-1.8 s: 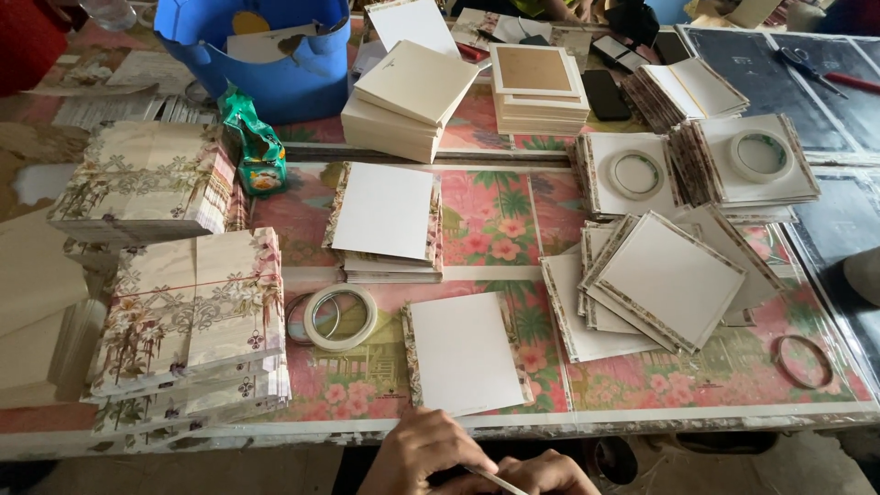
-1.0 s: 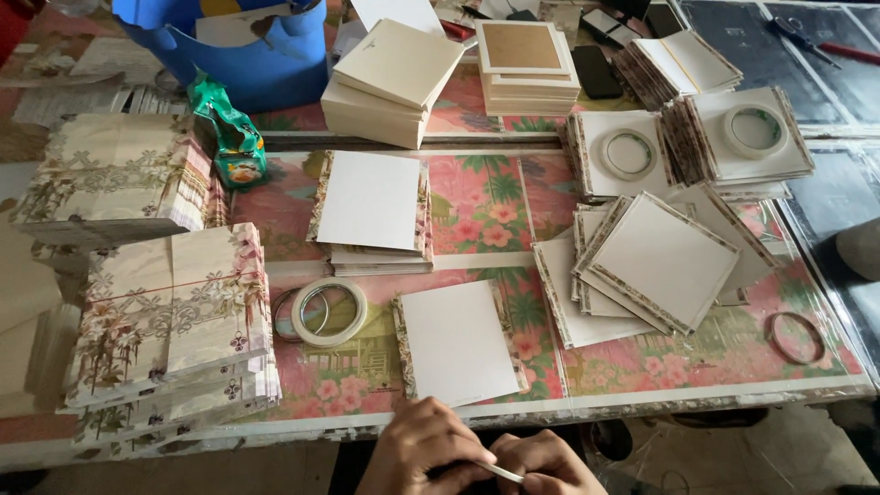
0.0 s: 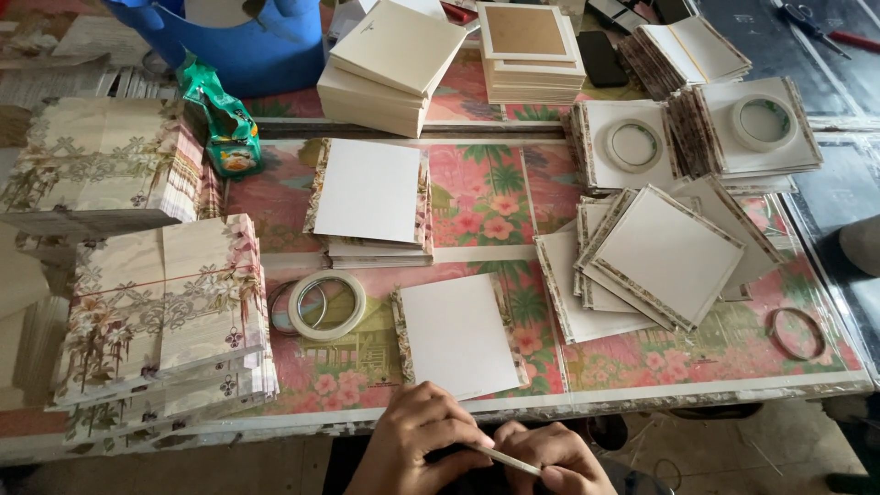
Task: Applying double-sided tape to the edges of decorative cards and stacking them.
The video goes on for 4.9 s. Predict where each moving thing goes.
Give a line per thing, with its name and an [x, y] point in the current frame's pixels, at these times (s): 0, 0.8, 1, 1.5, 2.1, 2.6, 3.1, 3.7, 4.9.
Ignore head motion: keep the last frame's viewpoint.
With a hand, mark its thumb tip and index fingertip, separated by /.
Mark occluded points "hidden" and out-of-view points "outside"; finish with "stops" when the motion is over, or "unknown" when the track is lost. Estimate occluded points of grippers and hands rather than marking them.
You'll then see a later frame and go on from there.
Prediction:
thin white double-sided tape roll: [509, 461] [503, 386] [505, 388] [564, 448] [572, 429] [560, 420] [580, 416] [567, 436] [528, 433]
white card with floral borders: [458, 337] [458, 337] [458, 337] [458, 337] [453, 335] [453, 335] [457, 334] [458, 344] [478, 330]
left hand: [494, 455]/[494, 439] [495, 410]/[502, 393] [487, 402]/[495, 392] [528, 452]/[536, 442] [469, 383]/[464, 361] [480, 387]/[463, 381] [482, 392]/[462, 377] [472, 399]/[458, 380] [457, 409]/[443, 385]
right hand: [541, 472]/outside [504, 434]/[486, 418] [502, 436]/[490, 427] [549, 435]/[485, 366] [511, 390]/[512, 392] [501, 390]/[506, 386] [526, 380]/[533, 380] [521, 400]/[523, 397] [472, 396]/[477, 395]

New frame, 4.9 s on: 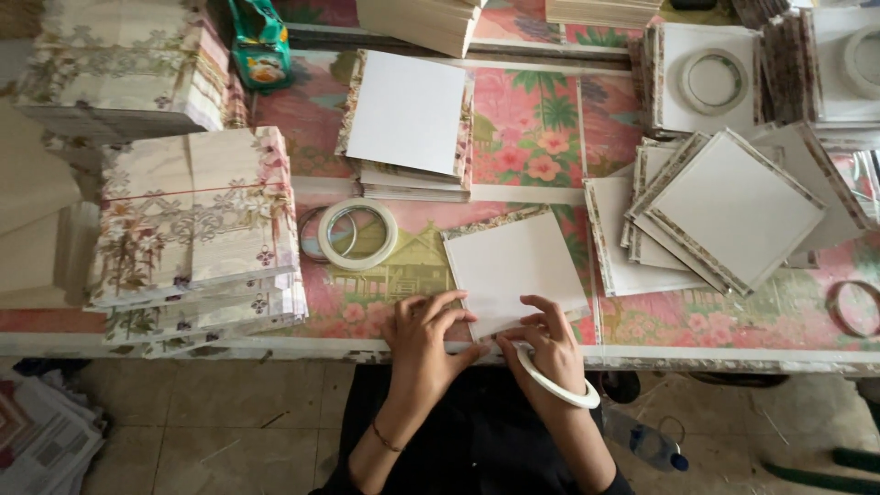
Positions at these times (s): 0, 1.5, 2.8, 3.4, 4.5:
thin white double-sided tape roll: [557, 380] [573, 395] [570, 361] [634, 340] [541, 390]
left hand: [486, 349]/[473, 325] [465, 316]/[449, 294] [477, 347]/[470, 320] [475, 347]/[470, 322] [477, 333]/[470, 311]
right hand: [502, 338]/[507, 338] [523, 361]/[522, 358] [513, 334]/[517, 323] [589, 313]/[592, 304] [484, 361]/[481, 343]

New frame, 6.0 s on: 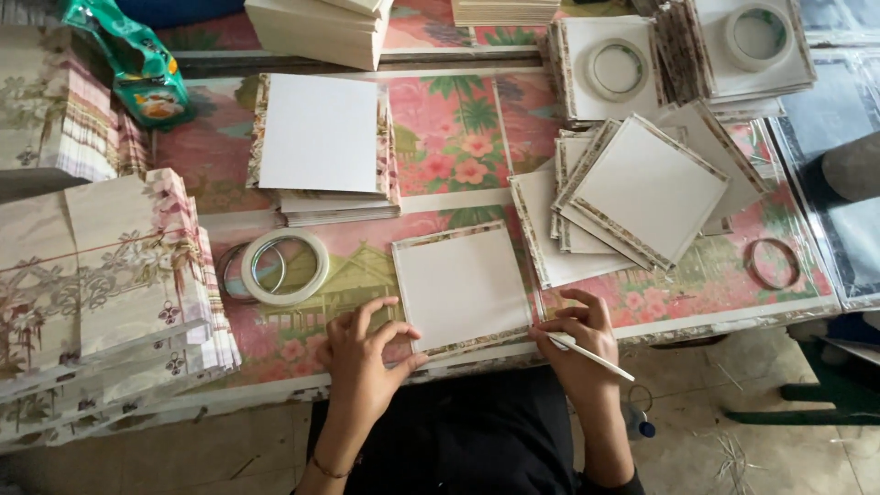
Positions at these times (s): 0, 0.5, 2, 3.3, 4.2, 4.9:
thin white double-sided tape roll: [591, 357] [579, 363] [767, 295] [477, 400] [554, 393] [540, 408]
white card with floral borders: [462, 290] [460, 288] [669, 189] [660, 179] stops
white card with floral borders: [319, 133] [319, 133] [319, 133] [442, 307] [442, 308] [456, 300]
left hand: [426, 362]/[415, 344] [509, 335]/[506, 300] [412, 292]/[408, 266] [389, 366]/[387, 359] [389, 378]/[385, 363] [420, 352]/[406, 331]
right hand: [534, 331]/[540, 330] [533, 335]/[542, 330] [717, 248]/[747, 239] [412, 379]/[412, 377] [493, 361]/[500, 361] [492, 375]/[494, 376]

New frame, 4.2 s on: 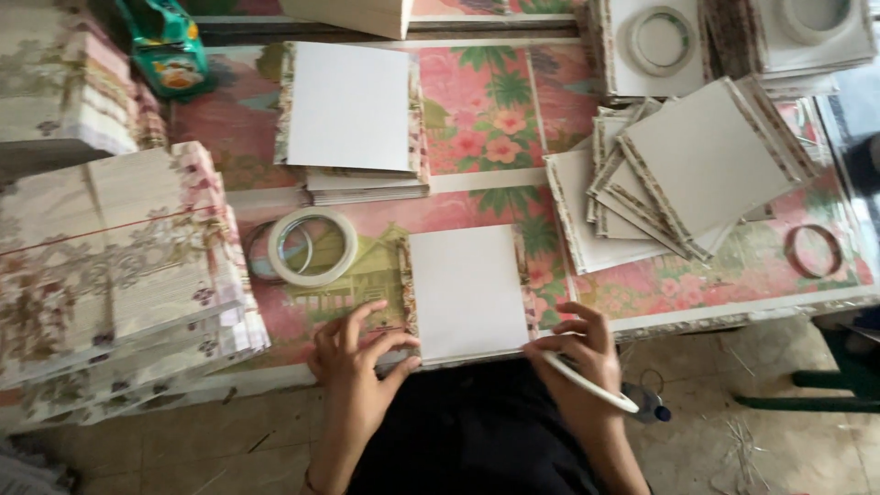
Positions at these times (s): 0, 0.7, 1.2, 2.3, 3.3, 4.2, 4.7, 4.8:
thin white double-sided tape roll: [588, 382] [571, 397] [539, 400] [628, 323] [527, 390] [589, 330] [611, 309] [608, 311]
white card with floral borders: [467, 293] [485, 286] [488, 269] [486, 272] [478, 266] stops
left hand: [417, 363]/[414, 349] [449, 338]/[436, 317] [462, 343]/[452, 328] [469, 355]/[453, 335] [453, 340]/[445, 316] [461, 351]/[443, 322] [462, 350]/[444, 322] [456, 347]/[438, 318]
right hand: [525, 349]/[532, 348] [521, 363]/[524, 363] [475, 367]/[473, 347] [567, 294]/[575, 291] [462, 378]/[457, 339] [521, 316]/[530, 307] [563, 289]/[565, 284] [563, 293]/[565, 288]

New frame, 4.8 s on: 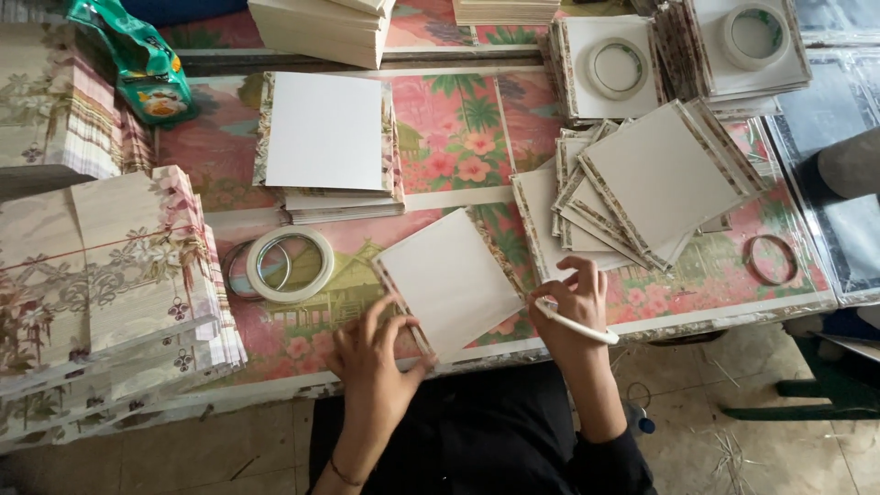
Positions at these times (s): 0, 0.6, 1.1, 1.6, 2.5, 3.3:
thin white double-sided tape roll: [576, 320] [483, 387] [499, 370] [536, 324] [530, 357] [542, 392]
white card with floral borders: [450, 285] [426, 274] [426, 277] [425, 277] [416, 287] [420, 290]
left hand: [431, 359]/[412, 330] [422, 348]/[411, 332] [422, 362]/[408, 334] [432, 359]/[409, 337] [374, 351]/[349, 326] [475, 344]/[454, 321]
right hand: [534, 305]/[536, 300] [428, 375]/[429, 349] [448, 345]/[452, 344] [476, 314]/[482, 307] [482, 340]/[487, 333] [502, 356]/[501, 356]

